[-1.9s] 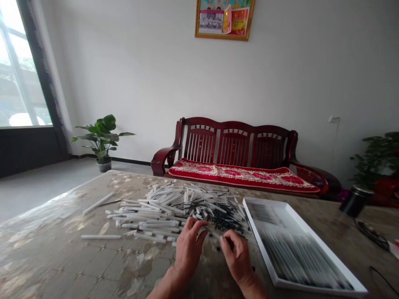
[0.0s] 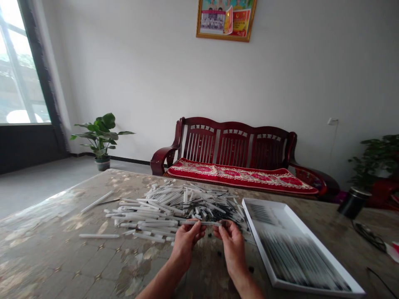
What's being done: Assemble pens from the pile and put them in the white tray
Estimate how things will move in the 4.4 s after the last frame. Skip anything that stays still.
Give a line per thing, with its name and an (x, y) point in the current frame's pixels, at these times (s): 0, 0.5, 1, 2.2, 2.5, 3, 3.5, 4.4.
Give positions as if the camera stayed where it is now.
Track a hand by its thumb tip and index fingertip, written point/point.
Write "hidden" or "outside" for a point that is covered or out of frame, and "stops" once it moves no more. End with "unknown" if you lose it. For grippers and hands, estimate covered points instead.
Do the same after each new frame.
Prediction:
translucent white pen barrel: (202, 223) (202, 224) (206, 227) (262, 216) hidden hidden hidden hidden
left hand: (201, 222)/(198, 222) (203, 223)/(200, 223) (207, 226)/(203, 225) (215, 239)/(212, 232) (214, 238)/(212, 235) (217, 240)/(213, 238) (207, 228)/(208, 235) (177, 212)/(183, 210)
right hand: (220, 224)/(219, 224) (216, 227)/(217, 227) (218, 230)/(220, 230) (266, 221)/(260, 219) (288, 228)/(283, 228) (281, 228)/(275, 226) (239, 224)/(233, 222) (233, 231)/(229, 229)

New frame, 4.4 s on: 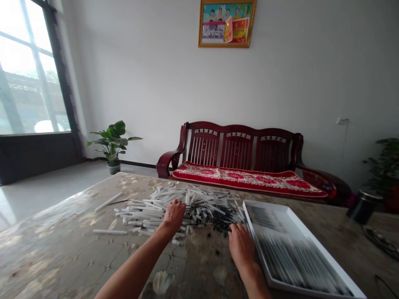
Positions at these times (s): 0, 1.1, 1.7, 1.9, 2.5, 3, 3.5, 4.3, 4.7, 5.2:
left hand: (179, 213)/(185, 211) (200, 222)/(194, 221) (197, 222)/(194, 221) (195, 222)/(193, 222) (197, 221)/(193, 223) (200, 221)/(195, 226) (201, 225)/(198, 228) (200, 224)/(196, 225) (200, 225)/(197, 225) (203, 224)/(198, 226)
right hand: (233, 233)/(230, 231) (235, 232)/(229, 229) (234, 232)/(228, 232) (230, 227)/(225, 226) (222, 229)/(216, 229) (222, 233)/(213, 225) (214, 235)/(219, 214) (222, 230)/(219, 229) (221, 225)/(221, 223) (221, 228)/(220, 227)

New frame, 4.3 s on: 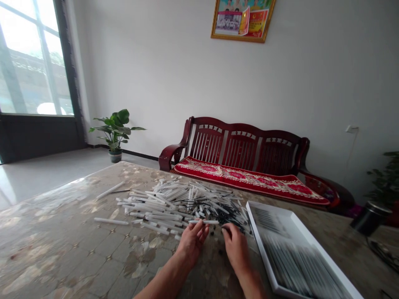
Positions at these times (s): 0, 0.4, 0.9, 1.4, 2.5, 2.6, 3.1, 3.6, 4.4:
translucent white pen barrel: (204, 222) (205, 223) (207, 224) (209, 225) (209, 228) (210, 228) (208, 227) (210, 223) (217, 220)
left hand: (203, 221)/(199, 222) (203, 222)/(200, 222) (206, 221)/(201, 222) (208, 223)/(202, 222) (209, 224)/(203, 224) (209, 224)/(203, 224) (209, 225)/(203, 225) (209, 227)/(202, 223) (197, 215)/(203, 215)
right hand: (225, 229)/(221, 228) (226, 224)/(225, 222) (225, 227)/(223, 225) (226, 226)/(223, 235) (224, 227)/(223, 239) (225, 227)/(223, 240) (220, 229)/(217, 236) (219, 228)/(216, 237) (222, 225)/(217, 224)

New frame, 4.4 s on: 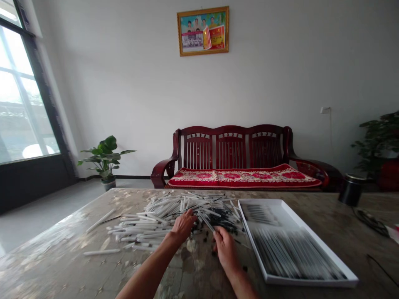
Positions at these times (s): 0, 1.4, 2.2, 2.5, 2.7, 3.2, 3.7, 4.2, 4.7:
translucent white pen barrel: (209, 226) (199, 237) (201, 238) (201, 232) (213, 221) (272, 200) hidden hidden hidden
left hand: (191, 225)/(197, 224) (187, 239)/(190, 237) (190, 238)/(188, 241) (189, 237)/(189, 239) (186, 233)/(191, 230) (186, 232)/(189, 230) (182, 230)/(183, 230) (180, 231)/(182, 230) (172, 231)/(176, 228)
right hand: (214, 230)/(211, 230) (213, 237)/(208, 236) (208, 237)/(209, 234) (201, 232)/(203, 233) (219, 214)/(219, 216) (272, 198)/(270, 198) (265, 223)/(261, 227) (265, 223)/(261, 224) (220, 219)/(217, 220)

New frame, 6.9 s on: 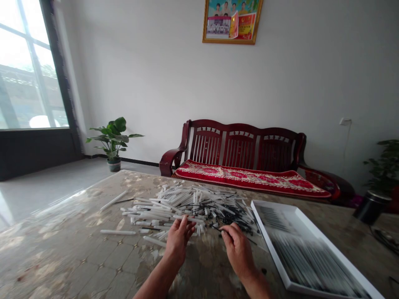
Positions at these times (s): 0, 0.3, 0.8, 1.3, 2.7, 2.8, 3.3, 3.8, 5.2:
translucent white pen barrel: (189, 219) (193, 222) (208, 236) (202, 227) (204, 229) (204, 229) (206, 230) stops
left hand: (189, 216)/(187, 219) (195, 218)/(193, 222) (212, 232)/(209, 234) (201, 228)/(201, 228) (205, 229)/(203, 229) (206, 229)/(203, 229) (208, 230)/(205, 230) (208, 230)/(205, 230) (210, 230)/(206, 233)
right hand: (224, 231)/(219, 232) (222, 232)/(217, 234) (227, 229)/(222, 215) (237, 234)/(236, 235) (223, 234)/(220, 234) (223, 233)/(220, 234) (224, 230)/(222, 241) (223, 231)/(222, 241) (222, 231)/(222, 245)

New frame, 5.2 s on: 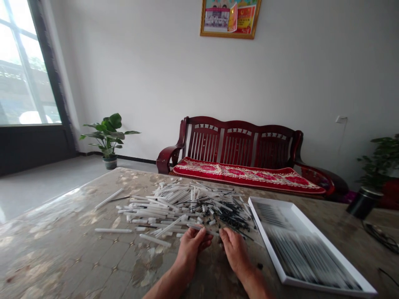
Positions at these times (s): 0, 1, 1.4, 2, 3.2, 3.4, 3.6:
translucent white pen barrel: (203, 229) (204, 231) (199, 219) (205, 227) (211, 233) (215, 236) (217, 238)
left hand: (207, 228)/(204, 230) (204, 224)/(204, 228) (202, 224)/(201, 226) (202, 231)/(205, 230) (207, 236)/(210, 232) (209, 240)/(212, 236) (209, 240)/(210, 231)
right hand: (220, 228)/(220, 242) (213, 234)/(213, 252) (221, 230)/(211, 215) (222, 223)/(217, 222) (219, 230)/(215, 230) (220, 235)/(216, 236) (232, 233)/(226, 234)

